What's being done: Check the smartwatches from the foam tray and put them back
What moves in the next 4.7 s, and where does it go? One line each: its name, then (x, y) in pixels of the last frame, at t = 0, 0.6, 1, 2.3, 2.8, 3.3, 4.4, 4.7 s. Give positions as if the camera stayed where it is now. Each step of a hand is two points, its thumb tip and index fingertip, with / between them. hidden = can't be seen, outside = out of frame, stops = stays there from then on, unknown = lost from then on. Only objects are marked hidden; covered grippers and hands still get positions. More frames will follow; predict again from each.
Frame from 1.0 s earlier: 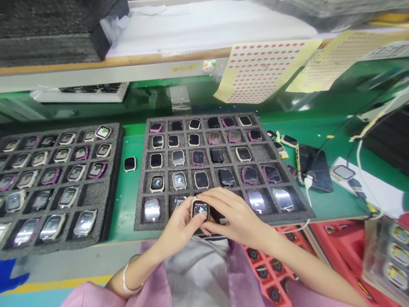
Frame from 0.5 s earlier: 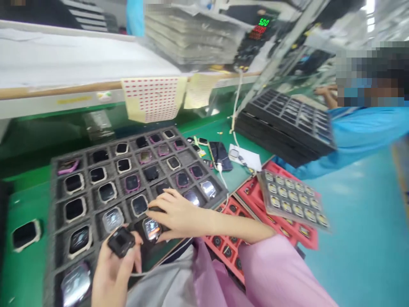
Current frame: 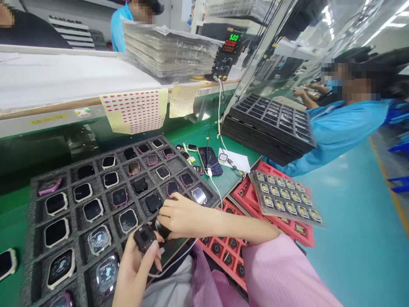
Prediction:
silver smartwatch: (162, 228) (152, 235) (154, 232) (156, 234) (163, 221) stops
purple smartwatch: hidden hidden hidden hidden (181, 210) (185, 211) (168, 226) (167, 227)
black charging dock with white cable: (144, 237) hidden hidden hidden (155, 241) (168, 221) hidden hidden
left hand: (157, 238)/(154, 231) (153, 235)/(152, 220) (152, 234)/(154, 228) (155, 239)/(155, 228) (168, 244)/(163, 230) (178, 228)/(174, 215) (173, 224)/(175, 215) (173, 223)/(175, 214)
right hand: (167, 234)/(166, 223) (150, 244)/(140, 232) (147, 243)/(137, 231) (153, 246)/(142, 226) (183, 219)/(175, 209) (186, 224)/(175, 203) (172, 238)/(161, 219) (172, 239)/(160, 219)

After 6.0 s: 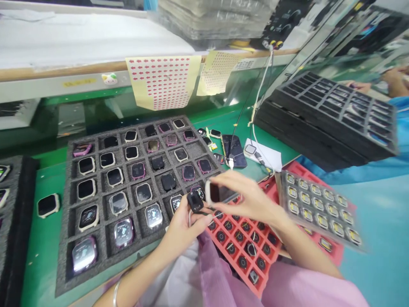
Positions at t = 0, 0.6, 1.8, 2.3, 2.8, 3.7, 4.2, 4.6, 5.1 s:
silver smartwatch: (214, 192) (198, 210) (197, 209) (198, 211) (200, 209) (199, 207) (198, 214) (198, 209) (200, 211)
left hand: (210, 214)/(205, 199) (206, 213)/(202, 197) (203, 209)/(205, 204) (205, 210)/(206, 203) (207, 208)/(207, 202) (208, 204)/(209, 203) (203, 215)/(209, 218) (203, 210)/(207, 209) (207, 216)/(211, 212)
right hand: (212, 201)/(207, 183) (200, 223)/(194, 201) (198, 222)/(191, 198) (200, 225)/(193, 200) (203, 223)/(195, 198) (202, 215)/(195, 194) (209, 217)/(196, 201) (206, 215)/(193, 198) (211, 219)/(196, 201)

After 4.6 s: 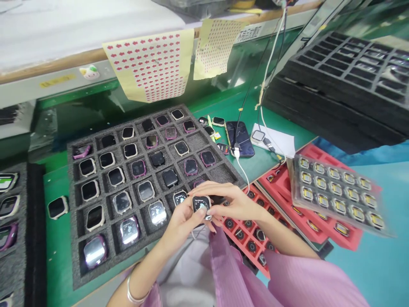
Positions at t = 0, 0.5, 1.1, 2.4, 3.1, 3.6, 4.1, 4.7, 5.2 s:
silver smartwatch: (201, 206) (204, 209) (204, 223) (200, 219) (224, 175) stops
purple smartwatch: (95, 251) (95, 251) (95, 251) (95, 251) (95, 251) (96, 248) (96, 246) (98, 252) (111, 239)
purple smartwatch: (129, 229) (129, 229) (129, 229) (129, 229) (129, 229) (129, 229) (129, 229) (121, 234) (136, 219)
black charging dock with white cable: hidden hidden hidden hidden (190, 206) (235, 191) hidden hidden hidden
left hand: (206, 208)/(211, 206) (211, 214)/(216, 209) (209, 227)/(214, 214) (205, 219)/(206, 213) (199, 217)/(200, 204) (172, 232)/(165, 199) (90, 256)/(91, 246) (105, 249)/(109, 239) (105, 226)/(119, 206)
right hand: (209, 214)/(194, 196) (215, 218)/(198, 199) (221, 240)/(195, 213) (209, 244)/(188, 210) (225, 185)/(215, 172) (255, 184)/(235, 184) (189, 154)/(185, 154) (116, 246)/(127, 229) (131, 220)/(130, 204)

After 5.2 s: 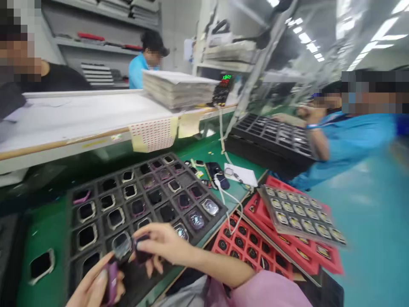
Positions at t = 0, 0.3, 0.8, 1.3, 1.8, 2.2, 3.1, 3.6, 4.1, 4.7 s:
purple smartwatch: (111, 283) (113, 262) (111, 268) (114, 268) (112, 270) (112, 268) (112, 270) (105, 265) (109, 267) (70, 296)
purple smartwatch: (142, 249) (140, 232) (141, 242) (142, 246) (141, 248) (142, 247) (143, 246) (144, 240) (145, 242) (118, 270)
left hand: (114, 260)/(119, 245) (127, 254)/(120, 236) (129, 260)/(122, 239) (130, 262)/(124, 241) (129, 264)/(123, 243) (129, 264)/(123, 243) (129, 263)/(122, 242) (105, 269)/(110, 246) (111, 266)/(115, 246) (76, 291)/(81, 266)
right hand: (140, 247)/(133, 238) (142, 233)/(135, 216) (141, 244)/(130, 227) (142, 249)/(130, 236) (141, 252)/(130, 238) (142, 252)/(130, 238) (142, 251)/(130, 237) (141, 238)/(132, 223) (141, 239)/(134, 224) (122, 278)/(103, 254)

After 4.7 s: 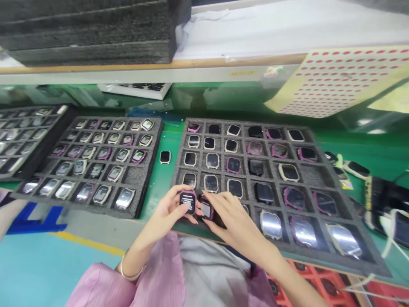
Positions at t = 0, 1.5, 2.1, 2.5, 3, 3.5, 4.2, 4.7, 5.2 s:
silver smartwatch: hidden (226, 220) (231, 228) (240, 220) (239, 221) (240, 223) (239, 223) (238, 222) (243, 223)
silver smartwatch: (271, 224) (254, 234) (292, 236) (298, 236) (295, 235) (284, 236) (283, 237) (286, 240) (289, 238)
purple smartwatch: (187, 202) hidden (174, 205) stops
purple smartwatch: (206, 209) (193, 208) stops
left hand: (191, 203)/(193, 188) (194, 218)/(195, 197) (231, 231)/(230, 224) (239, 209)/(245, 196) (253, 228)/(251, 202) (251, 231)/(251, 202) (252, 232)/(251, 206) (249, 231)/(249, 206) (249, 227)/(251, 207)
right hand: (210, 219)/(205, 191) (253, 233)/(252, 219) (298, 235)/(285, 211) (300, 238)/(289, 210) (297, 238)/(277, 209) (282, 241)/(267, 211) (280, 241)/(266, 211) (282, 245)/(268, 214) (288, 240)/(276, 213)

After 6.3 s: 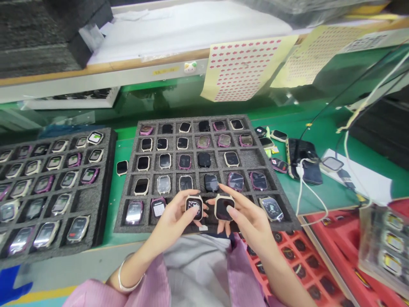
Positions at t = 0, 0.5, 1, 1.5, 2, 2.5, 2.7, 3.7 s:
left hand: (198, 207)/(199, 193) (198, 210)/(197, 192) (199, 212)/(198, 192) (199, 213)/(199, 194) (198, 215)/(199, 196) (198, 214)/(198, 196) (198, 214)/(198, 197) (192, 206)/(197, 187)
right hand: (227, 206)/(221, 184) (222, 210)/(215, 191) (221, 209)/(213, 188) (219, 210)/(210, 191) (218, 213)/(210, 193) (219, 213)/(211, 191) (219, 214)/(212, 192) (221, 206)/(216, 183)

